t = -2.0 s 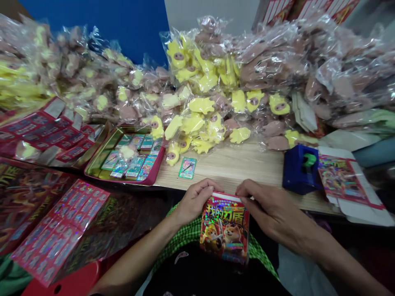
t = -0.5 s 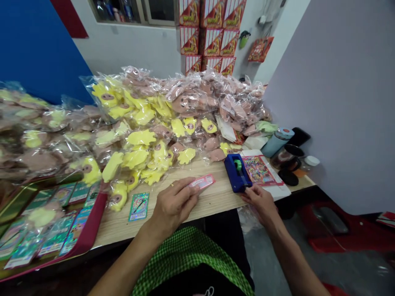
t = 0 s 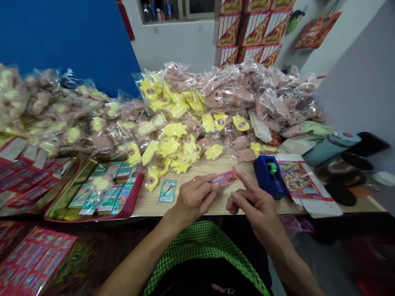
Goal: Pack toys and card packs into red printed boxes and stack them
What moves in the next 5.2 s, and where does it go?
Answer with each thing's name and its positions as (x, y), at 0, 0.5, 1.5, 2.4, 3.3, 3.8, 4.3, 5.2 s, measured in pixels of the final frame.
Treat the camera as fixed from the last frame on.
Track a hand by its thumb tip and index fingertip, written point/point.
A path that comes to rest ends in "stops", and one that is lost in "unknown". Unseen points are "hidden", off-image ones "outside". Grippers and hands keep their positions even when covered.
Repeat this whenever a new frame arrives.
colorful card pack: hidden hidden hidden hidden hidden (140, 169) (256, 172) hidden
teal and orange card: (167, 191) (167, 191) (167, 191) (167, 201) (173, 200) (176, 180) (251, 173) hidden
left hand: (216, 189)/(218, 190) (216, 190)/(223, 184) (197, 175)/(194, 176) (115, 177)/(119, 176) (122, 176)/(121, 181) (123, 173)/(126, 179) (225, 204)/(228, 170) (222, 198)/(208, 166)
right hand: (232, 191)/(228, 175) (220, 184)/(227, 164) (228, 193)/(234, 178) (178, 209)/(166, 211) (177, 213)/(172, 213) (177, 183)/(179, 192) (267, 170)/(266, 161) (243, 150)/(244, 146)

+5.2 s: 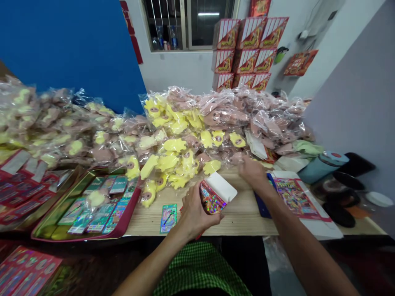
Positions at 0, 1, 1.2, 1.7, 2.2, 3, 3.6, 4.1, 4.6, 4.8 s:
red printed box: (213, 197) (211, 187) (214, 191) (214, 194) (216, 198) (214, 198) (218, 197) (231, 195) (232, 192) (233, 193)
left hand: (220, 216)/(206, 182) (221, 203)/(196, 176) (202, 194)/(203, 186) (205, 191)/(209, 186) (204, 187)/(212, 182) (210, 191)/(212, 186) (215, 197)/(220, 193) (226, 198)/(232, 194) (226, 197)/(229, 197) (226, 199)/(229, 199)
right hand: (240, 166)/(241, 162) (232, 196)/(229, 184) (230, 194)/(225, 187) (231, 191)/(227, 190) (225, 191)/(221, 189) (228, 194)/(223, 197) (250, 195)/(239, 188) (274, 201)/(276, 207) (274, 215)/(279, 223) (258, 208)/(255, 208)

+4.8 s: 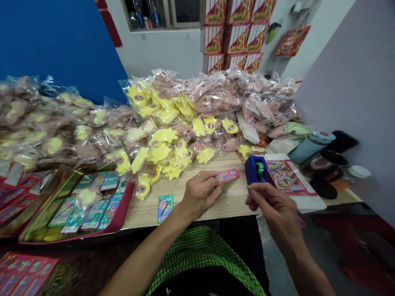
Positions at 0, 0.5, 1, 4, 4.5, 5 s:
red printed box: (286, 177) (286, 177) (286, 177) hidden hidden (209, 202)
left hand: (220, 184)/(223, 184) (222, 186)/(228, 179) (220, 181)/(224, 176) unknown
right hand: (252, 190)/(248, 190) (226, 180)/(234, 162) (229, 186)/(235, 170) unknown

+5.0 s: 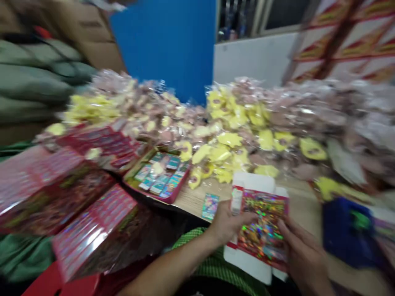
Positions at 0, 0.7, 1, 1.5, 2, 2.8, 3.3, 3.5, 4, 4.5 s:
red printed box: (259, 226) (262, 258) (257, 262) (253, 260) (241, 259) (289, 205) (293, 205) (294, 204) (293, 205) (289, 202)
left hand: (266, 224)/(262, 216) (249, 215)/(243, 214) (247, 222)/(245, 220) (249, 220)/(250, 221) (240, 239)/(242, 234) (273, 204)/(280, 203) (278, 207)/(281, 206) (281, 208)/(282, 208) (282, 211)/(282, 213) (288, 208)/(292, 205)
right hand: (274, 217)/(269, 209) (282, 229)/(276, 232) (281, 236)/(276, 242) (273, 229)/(276, 242) (264, 252)/(255, 252) (365, 248)/(367, 255) unknown

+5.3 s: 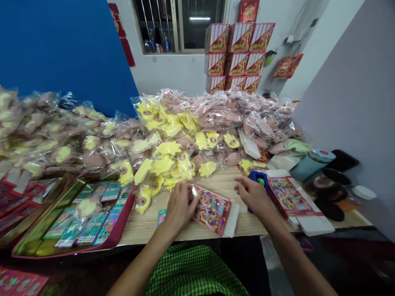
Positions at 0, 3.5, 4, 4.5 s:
red printed box: (212, 210) (194, 198) (194, 198) (211, 205)

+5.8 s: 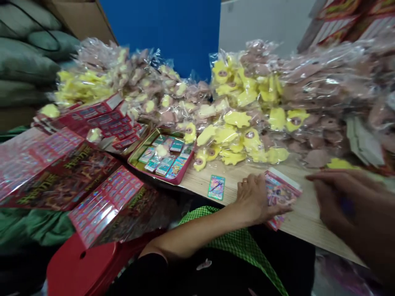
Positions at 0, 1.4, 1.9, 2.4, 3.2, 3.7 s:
red printed box: (280, 196) (263, 198) (263, 198) (263, 198) (263, 198) (284, 198)
bagged pink and cream toy: (162, 150) (166, 88) hidden hidden hidden hidden
colorful card pack: hidden hidden hidden hidden (219, 160) (328, 174)
teal and orange card: (217, 187) (221, 181) (218, 182) (220, 185) (241, 163) (317, 176)
left hand: (291, 210)/(266, 177) (169, 99)/(165, 85) (157, 155)/(162, 155) (155, 168)/(156, 169) (211, 158)/(204, 163) (294, 211)/(276, 169)

